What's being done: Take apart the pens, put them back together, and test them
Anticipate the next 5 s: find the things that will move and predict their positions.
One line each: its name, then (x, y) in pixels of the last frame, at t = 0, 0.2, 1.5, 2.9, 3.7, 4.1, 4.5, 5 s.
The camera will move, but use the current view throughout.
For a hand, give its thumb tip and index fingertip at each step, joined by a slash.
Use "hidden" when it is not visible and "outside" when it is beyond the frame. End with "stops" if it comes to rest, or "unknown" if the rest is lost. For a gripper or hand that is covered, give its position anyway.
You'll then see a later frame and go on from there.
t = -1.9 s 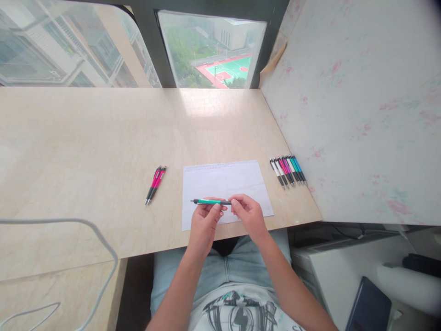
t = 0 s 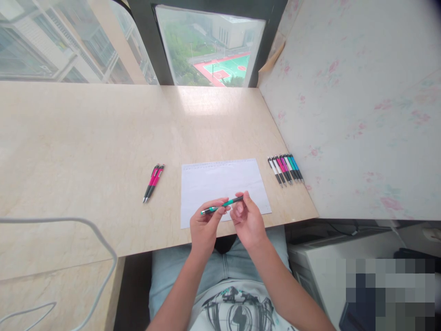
black pen grip with tip: (238, 200) (237, 201) (238, 198) (237, 203) (230, 206) (231, 205) (232, 204) (239, 202)
right hand: (246, 191)/(237, 196) (244, 193)/(237, 197) (243, 190)/(236, 198) (240, 199)/(234, 203) (237, 204)/(230, 203) (237, 202)/(231, 205) (238, 203)/(234, 202) (240, 205)/(238, 200)

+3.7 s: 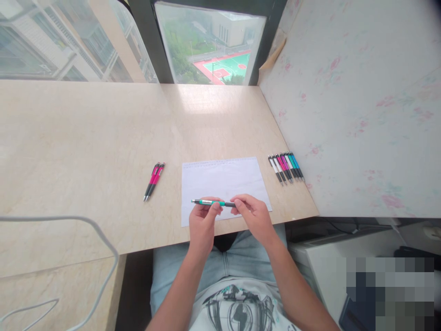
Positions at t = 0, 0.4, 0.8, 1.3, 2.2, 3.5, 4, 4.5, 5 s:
black pen grip with tip: (230, 204) (231, 203) (232, 202) (239, 200) (258, 184) (230, 179) (233, 175) stops
left hand: (218, 202)/(218, 202) (221, 206)/(217, 198) (221, 205)/(220, 198) (219, 202)/(220, 198) (210, 200)/(209, 197) stops
right hand: (237, 202)/(230, 201) (238, 200)/(232, 203) (238, 201)/(234, 200) (241, 203)/(239, 198) (260, 189)/(261, 185) (232, 182)/(232, 180) (235, 177)/(235, 177) stops

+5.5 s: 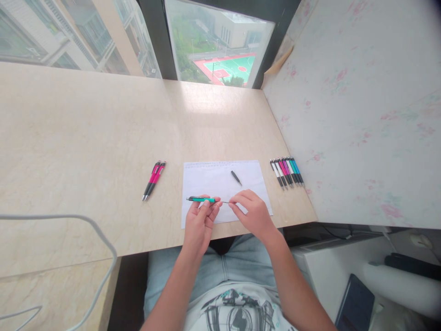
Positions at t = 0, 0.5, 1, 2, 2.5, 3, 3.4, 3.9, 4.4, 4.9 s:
green pen barrel: (202, 199) (192, 199) (199, 199) (193, 200) (210, 205) (201, 202) (199, 203) (198, 203) (210, 204) (215, 205)
thin ink refill: (225, 202) (217, 198) (223, 203) (227, 178) stops
small pen spring: (231, 202) (232, 177) hidden hidden hidden hidden hidden hidden hidden hidden
small white pen clicker part: hidden hidden hidden hidden (225, 207) (225, 202) (225, 178) hidden hidden hidden
left hand: (210, 201)/(209, 198) (200, 200)/(199, 197) (208, 201)/(207, 198) (201, 201)/(202, 198) (218, 208)/(216, 203) (209, 205)/(209, 200) (207, 204)/(207, 201) (206, 205)/(206, 200) (216, 209)/(203, 192) (222, 212)/(209, 191)
right hand: (232, 203)/(229, 206) (235, 180)/(233, 180) (227, 206)/(222, 208) (227, 198)/(224, 195) (223, 208)/(221, 202) (228, 193)/(228, 196) (228, 179)/(227, 181) (232, 183)/(230, 180) (233, 201)/(229, 200) (229, 211)/(223, 210)

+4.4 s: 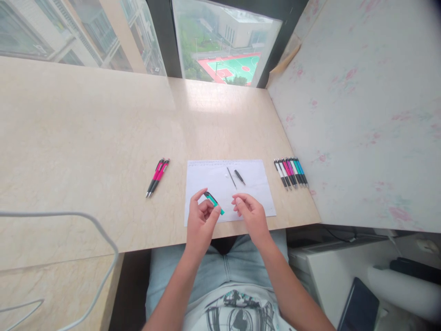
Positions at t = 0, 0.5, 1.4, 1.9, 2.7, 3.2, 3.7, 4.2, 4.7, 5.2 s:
green pen barrel: (214, 202) (219, 204) (215, 174) (216, 177) (216, 177) (216, 177) (216, 177) (216, 177) (218, 171) (214, 191)
left hand: (220, 207)/(207, 191) (226, 211)/(213, 189) (216, 182)/(216, 167) (211, 186)/(210, 187) (221, 210)/(223, 209) (222, 210)/(221, 211) (221, 208)/(220, 210) (217, 198)/(219, 194) (217, 175)/(216, 168) (212, 189)/(214, 189)
right hand: (237, 200)/(232, 198) (233, 210)/(227, 209) (262, 195)/(254, 193) (261, 195)/(254, 195) (245, 198)/(245, 202) (246, 197)/(245, 201) (246, 197)/(245, 200) (246, 197)/(245, 200) (245, 196)/(244, 200) (239, 185)/(235, 181)

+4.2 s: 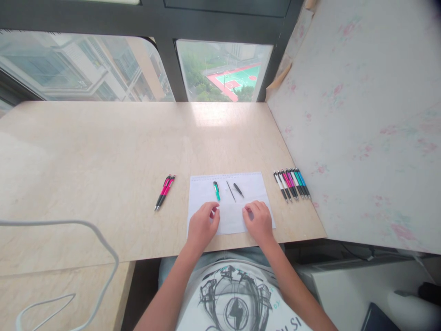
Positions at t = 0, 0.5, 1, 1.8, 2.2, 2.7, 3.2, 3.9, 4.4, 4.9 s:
green pen barrel: (216, 190) (219, 185) (214, 205) (216, 205) (220, 207) (220, 214) (231, 218) (227, 220) (227, 220) (224, 218)
small white pen clicker part: hidden hidden hidden (229, 205) (233, 209) (231, 214) (240, 219) (236, 222) hidden hidden
left hand: (217, 211)/(219, 208) (218, 189)/(218, 182) (211, 203)/(213, 203) (216, 207)/(217, 204) (222, 209)/(222, 205) (220, 215)/(219, 214) (231, 221)/(233, 219) (227, 221)/(228, 220) (226, 222)/(228, 221) (223, 219)/(226, 219)
right hand: (246, 210)/(245, 213) (246, 209)/(245, 213) (238, 198)/(235, 194) (232, 208)/(228, 208) (237, 214)/(233, 211) (235, 217)/(228, 216) (243, 223)/(239, 222) (238, 225)/(234, 226) (237, 228)/(233, 227) (242, 209)/(240, 206)

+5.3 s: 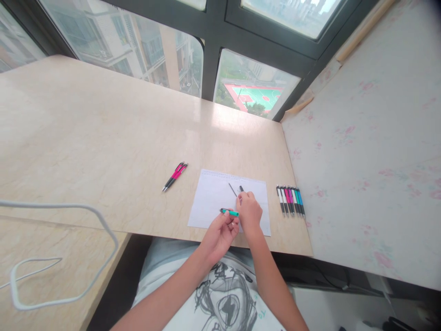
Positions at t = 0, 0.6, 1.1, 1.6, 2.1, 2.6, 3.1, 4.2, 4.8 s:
green pen barrel: (229, 212) (223, 203) (226, 203) (231, 207) (231, 208) (220, 202) (219, 203) (221, 202) (223, 204)
thin ink refill: (233, 190) (237, 201) (250, 211) (249, 212) (249, 212) (237, 202) (235, 202) (239, 203) (241, 205)
small pen spring: hidden hidden hidden hidden hidden hidden (239, 189) (251, 203) (248, 205)
left hand: (229, 212)/(232, 212) (223, 204)/(225, 204) (228, 205)/(227, 204) (233, 208)/(233, 207) (234, 209)/(235, 208) (221, 203)/(223, 202) (220, 202)/(222, 202) (224, 204)/(225, 203) (225, 204)/(226, 203)
right hand: (240, 199)/(239, 199) (248, 207)/(245, 207) (263, 215)/(260, 216) (260, 215)/(257, 215) (256, 214)/(254, 218) (244, 207)/(242, 205) (240, 191)/(239, 193) (257, 205)/(254, 202) (254, 208)/(250, 205)

